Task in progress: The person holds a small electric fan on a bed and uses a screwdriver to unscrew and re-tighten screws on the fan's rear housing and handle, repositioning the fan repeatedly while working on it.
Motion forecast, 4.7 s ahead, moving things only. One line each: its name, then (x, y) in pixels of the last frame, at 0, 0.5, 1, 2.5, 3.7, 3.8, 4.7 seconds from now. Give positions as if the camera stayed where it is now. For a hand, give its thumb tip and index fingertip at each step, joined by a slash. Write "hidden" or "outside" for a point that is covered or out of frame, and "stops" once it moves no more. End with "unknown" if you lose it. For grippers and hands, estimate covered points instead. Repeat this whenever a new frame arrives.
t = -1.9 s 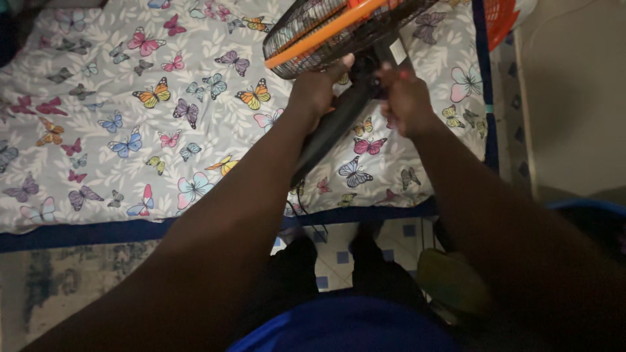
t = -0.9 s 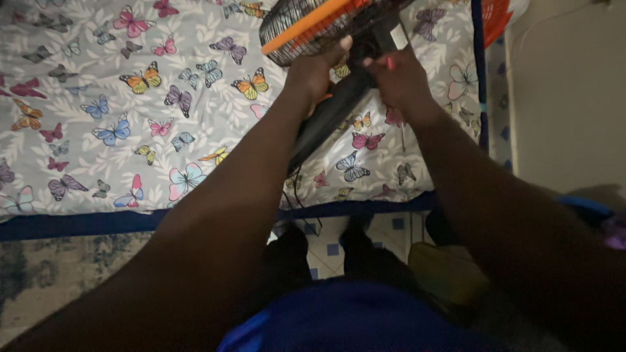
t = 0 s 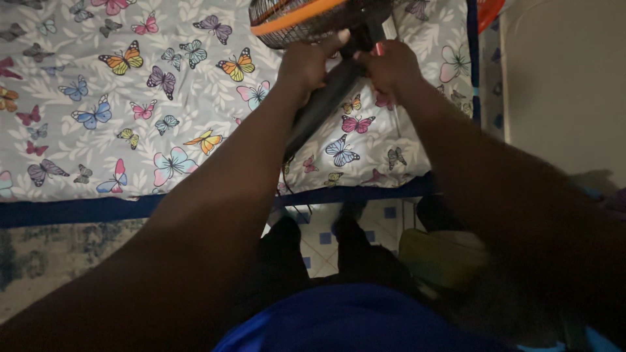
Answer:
black and orange electric fan: (347, 34) (355, 40) (354, 56) (247, 9) (207, 64) stops
red-handled screwdriver: (386, 80) (391, 86) (379, 104) outside (278, 93) (280, 91) (267, 80)
black knob with metal bolt: hidden hidden hidden (242, 10) (215, 93) stops
left hand: (346, 37)/(334, 58) (353, 51)/(337, 73) (350, 109)/(346, 92) outside/(269, 22) (216, 89)/(214, 86) (216, 88)/(214, 85) (208, 86)/(215, 82)
right hand: (359, 59)/(370, 70) (366, 66)/(368, 73) (344, 82)/(349, 88) outside (241, 78)/(239, 82) (241, 76)/(247, 81) (236, 76)/(235, 78)

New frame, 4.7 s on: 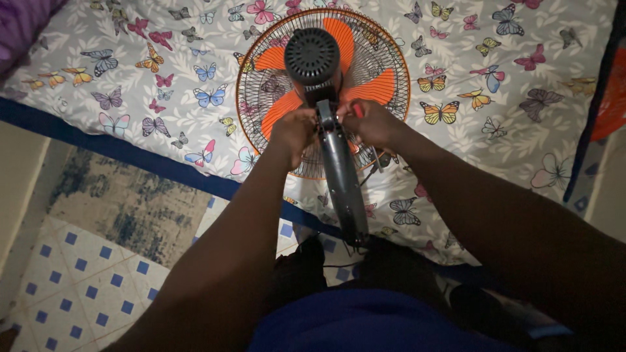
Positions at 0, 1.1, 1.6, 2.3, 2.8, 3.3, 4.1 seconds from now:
red-handled screwdriver: (366, 131) (438, 130) (445, 135) (444, 152) (464, 141) (370, 148) (359, 156)
black knob with metal bolt: (313, 121) (305, 124) (325, 109) (418, 152) (448, 167) hidden hidden
left hand: (311, 115)/(318, 114) (302, 114)/(305, 125) (307, 108)/(320, 115) (402, 154)/(409, 163) (337, 133)/(332, 133) (326, 117)/(333, 123) (321, 116)/(330, 124)
right hand: (342, 119)/(339, 118) (422, 129)/(431, 136) (436, 133)/(423, 123) (422, 143)/(420, 141) (445, 137)/(449, 129) (332, 120)/(327, 117) (331, 121)/(332, 128)

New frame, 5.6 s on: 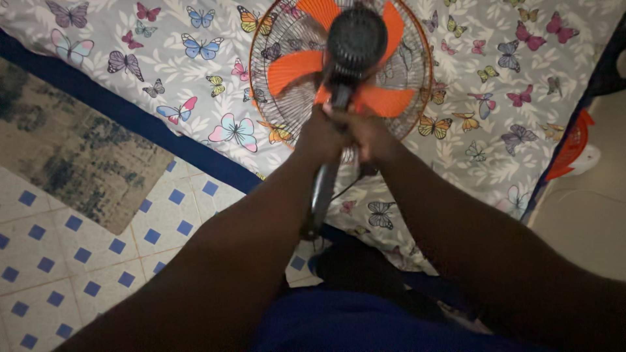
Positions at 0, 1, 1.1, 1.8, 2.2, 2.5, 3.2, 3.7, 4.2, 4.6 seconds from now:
red-handled screwdriver: (356, 142) (368, 132) (366, 131) (365, 133) (391, 124) (416, 80) (390, 81) (324, 119) (340, 113) (385, 83)
left hand: (355, 134)/(328, 113) (350, 123)/(343, 116) (350, 121)/(344, 121) (346, 99)/(339, 92) (350, 112)/(331, 102) (361, 137)/(351, 125) (362, 132)/(352, 116) (362, 123)/(356, 113) (365, 120)/(361, 113) (365, 128)/(347, 119)
right hand: (329, 106)/(330, 105) (344, 80)/(341, 101) (347, 77)/(340, 98) (349, 97)/(355, 92) (375, 96)/(373, 94) (432, 51)/(445, 50) (368, 69)/(381, 62) (326, 125)/(319, 117) (331, 121)/(336, 118) (364, 86)/(379, 77)

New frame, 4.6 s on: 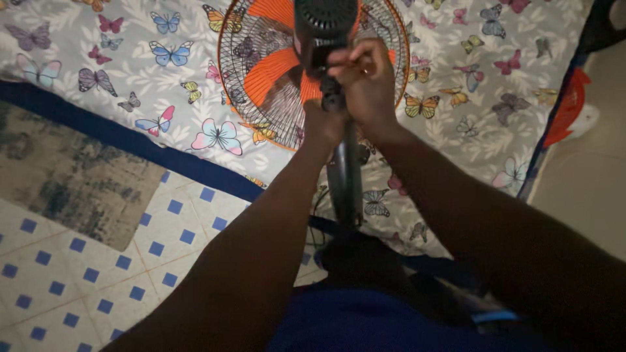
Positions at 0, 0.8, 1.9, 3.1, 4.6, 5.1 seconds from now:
red-handled screwdriver: (362, 66) (404, 65) (364, 197) (342, 135) (355, 155) (344, 139)
left hand: (350, 116)/(330, 109) (345, 127)/(324, 110) (292, 155)/(319, 170) (297, 155)/(325, 175) (294, 149)/(321, 172) (287, 154)/(305, 170)
right hand: (341, 72)/(355, 61) (459, 7)/(452, 9) (337, 162)/(333, 166) (325, 127)/(329, 128) (337, 165)/(336, 151) (332, 136)/(340, 115)

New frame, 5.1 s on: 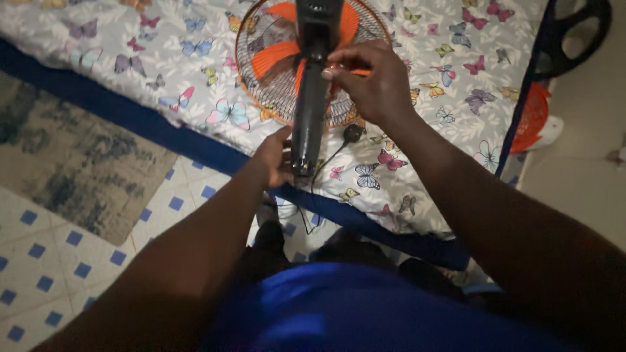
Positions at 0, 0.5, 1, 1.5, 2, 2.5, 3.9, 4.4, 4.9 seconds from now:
left hand: (290, 123)/(305, 141) (283, 119)/(305, 142) (280, 121)/(305, 149) (281, 123)/(305, 149) (278, 117)/(301, 146) stops
right hand: (329, 75)/(334, 58) (333, 83)/(336, 71) (331, 79)/(341, 62) (325, 77)/(332, 72) (343, 79)/(333, 64) (334, 78)/(325, 63) (330, 82)/(323, 61) (327, 84)/(327, 68) (325, 86)/(328, 65)

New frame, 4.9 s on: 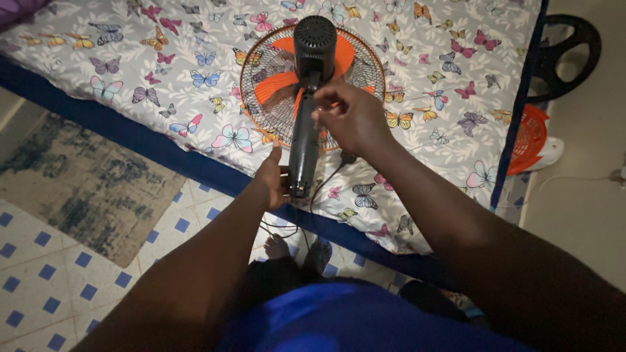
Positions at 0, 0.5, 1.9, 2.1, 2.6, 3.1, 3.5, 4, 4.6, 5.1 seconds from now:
red-handled screwdriver: (326, 110) (323, 110) (332, 108) (334, 111) (339, 114) (337, 111) (337, 111) (334, 110) (334, 114) (335, 108)
left hand: (274, 143)/(297, 172) (273, 143)/(298, 169) (288, 153)/(305, 165) (288, 153)/(305, 164) (295, 160)/(304, 170) stops
right hand: (317, 117)/(320, 98) (320, 109)/(313, 95) (327, 122)/(324, 105) (331, 121)/(326, 112) (333, 120)/(334, 108) (331, 119)/(340, 103) (331, 122)/(336, 111) (325, 120)/(332, 106) (321, 129)/(328, 114) (333, 116)/(331, 100)

